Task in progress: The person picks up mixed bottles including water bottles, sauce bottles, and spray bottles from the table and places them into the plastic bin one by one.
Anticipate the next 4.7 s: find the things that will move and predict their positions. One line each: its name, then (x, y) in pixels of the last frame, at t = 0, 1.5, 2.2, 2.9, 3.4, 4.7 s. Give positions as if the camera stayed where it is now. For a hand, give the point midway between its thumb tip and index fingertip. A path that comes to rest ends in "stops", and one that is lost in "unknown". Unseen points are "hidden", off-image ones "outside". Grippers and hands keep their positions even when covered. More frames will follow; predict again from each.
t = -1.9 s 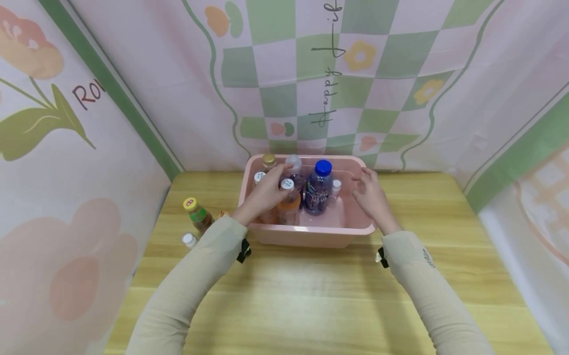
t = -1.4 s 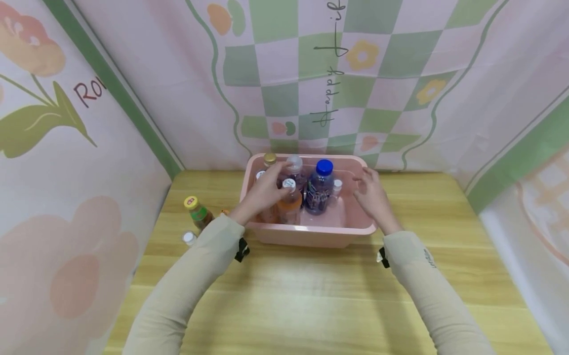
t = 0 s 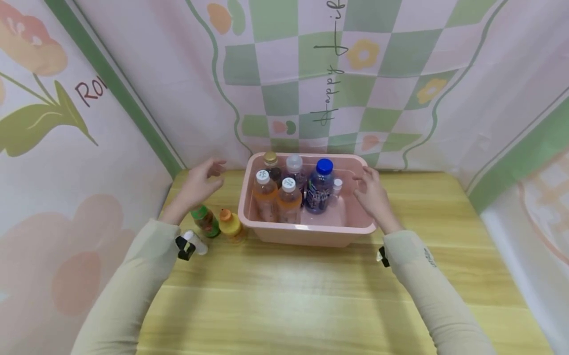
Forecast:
green-labeled sauce bottle with yellow cap: (204, 220) (204, 220) (204, 218) (204, 217) (202, 214) (230, 170)
left hand: (236, 171) (205, 195) (208, 197) (205, 195) (203, 189) (220, 133)

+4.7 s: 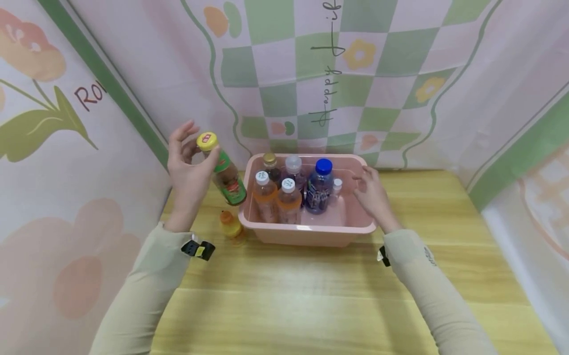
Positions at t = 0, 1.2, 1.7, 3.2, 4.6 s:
green-labeled sauce bottle with yellow cap: (225, 173) (300, 173) (320, 188) (313, 203) (317, 205)
left hand: (218, 135) (312, 126) (338, 147) (335, 179) (337, 186)

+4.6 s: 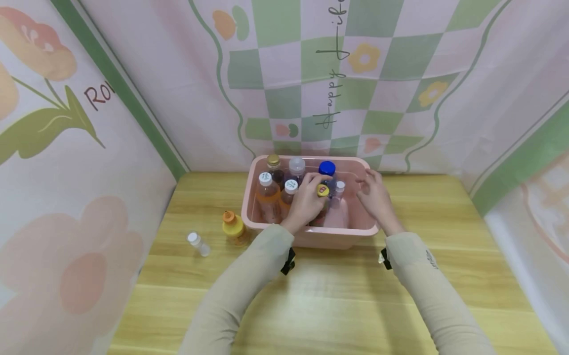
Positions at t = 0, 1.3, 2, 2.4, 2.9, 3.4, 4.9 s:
left hand: (340, 187) (337, 188) (338, 189) (340, 188) (331, 178) (304, 163) (240, 193)

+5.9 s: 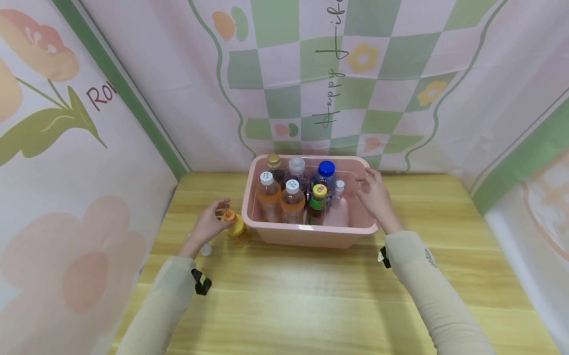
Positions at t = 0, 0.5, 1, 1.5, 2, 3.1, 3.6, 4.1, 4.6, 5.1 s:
yellow squeeze bottle with orange nozzle: (235, 227) (235, 226) (236, 227) (233, 228) (229, 223) (228, 188) (269, 188) (308, 191) (337, 195) (344, 197)
left hand: (244, 211) (245, 212) (245, 212) (243, 212) (235, 203) (225, 159) (265, 152) (315, 158) (355, 166) (364, 175)

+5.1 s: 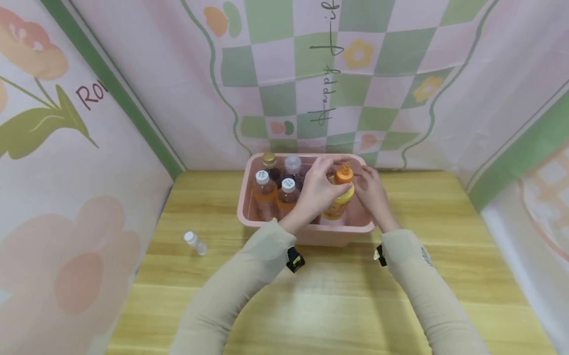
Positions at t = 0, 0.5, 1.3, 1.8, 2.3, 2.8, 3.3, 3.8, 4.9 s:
yellow squeeze bottle with orange nozzle: (340, 195) (344, 200) (343, 199) (348, 200) (343, 201) (342, 202) (342, 203) stops
left hand: (361, 173) (366, 181) (364, 182) (366, 184) (360, 184) (358, 186) (358, 186) (359, 189) (362, 183)
right hand: (367, 177) (371, 174) (376, 171) stops

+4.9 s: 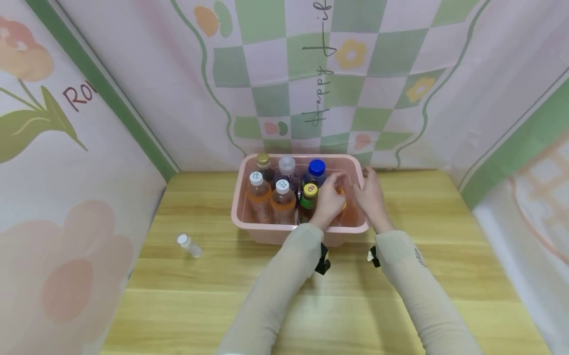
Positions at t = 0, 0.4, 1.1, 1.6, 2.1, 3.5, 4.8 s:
small clear bottle with white cap: (189, 246) (189, 246) (189, 246) (189, 246) (189, 246) (189, 246) (196, 235)
left hand: (357, 184) (360, 174) (354, 178) (309, 176) (257, 181) (205, 228) (202, 217)

